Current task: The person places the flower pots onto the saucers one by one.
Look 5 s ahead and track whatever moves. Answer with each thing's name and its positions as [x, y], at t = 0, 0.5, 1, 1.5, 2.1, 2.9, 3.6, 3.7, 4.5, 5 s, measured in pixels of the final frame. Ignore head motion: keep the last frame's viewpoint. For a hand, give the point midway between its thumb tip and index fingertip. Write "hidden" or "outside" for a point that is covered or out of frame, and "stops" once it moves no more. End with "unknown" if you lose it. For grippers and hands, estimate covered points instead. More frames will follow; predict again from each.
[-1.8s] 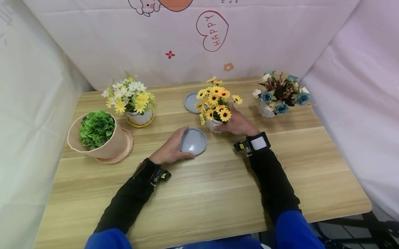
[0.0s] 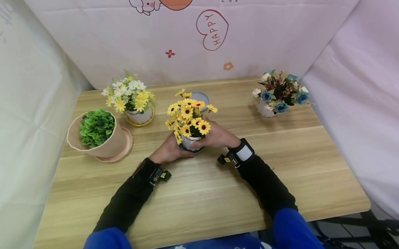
pot of yellow sunflowers: [190, 124] [187, 126] [187, 127] [188, 127] [178, 120] [170, 103] [168, 92] [168, 91] stops
gray saucer: [192, 144] [192, 144] hidden hidden hidden hidden hidden hidden hidden [170, 106]
left hand: [197, 140] [197, 141] [198, 140] [197, 138] [188, 132] [179, 114] [171, 105] [172, 105] [173, 104] [171, 109]
right hand: [192, 130] [193, 132] [192, 133] [195, 135] [185, 129] [176, 114] [176, 105] [175, 104] [174, 101] [191, 106]

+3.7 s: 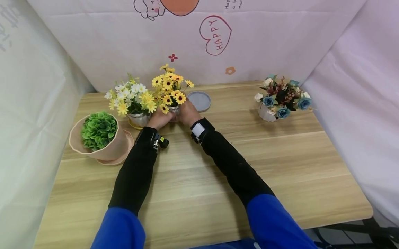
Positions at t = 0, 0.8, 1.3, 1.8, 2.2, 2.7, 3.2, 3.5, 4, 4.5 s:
gray saucer: [199, 102] [199, 102] [199, 102] [199, 102] [199, 102] [198, 102] [200, 101] [200, 101] [201, 103] [204, 109]
left hand: [174, 109] [175, 108] [173, 112] [192, 123] [202, 111] [201, 102] [203, 97] [203, 98] [204, 101] [206, 107]
right hand: [177, 107] [177, 104] [193, 109] [249, 129] [279, 117] [274, 105] unknown

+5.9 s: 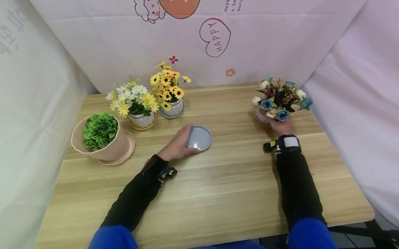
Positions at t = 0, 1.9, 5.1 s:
pot of blue and white roses: [279, 102] [245, 118] hidden
left hand: [200, 137] [197, 142] [195, 145]
right hand: [274, 106] [245, 126] unknown

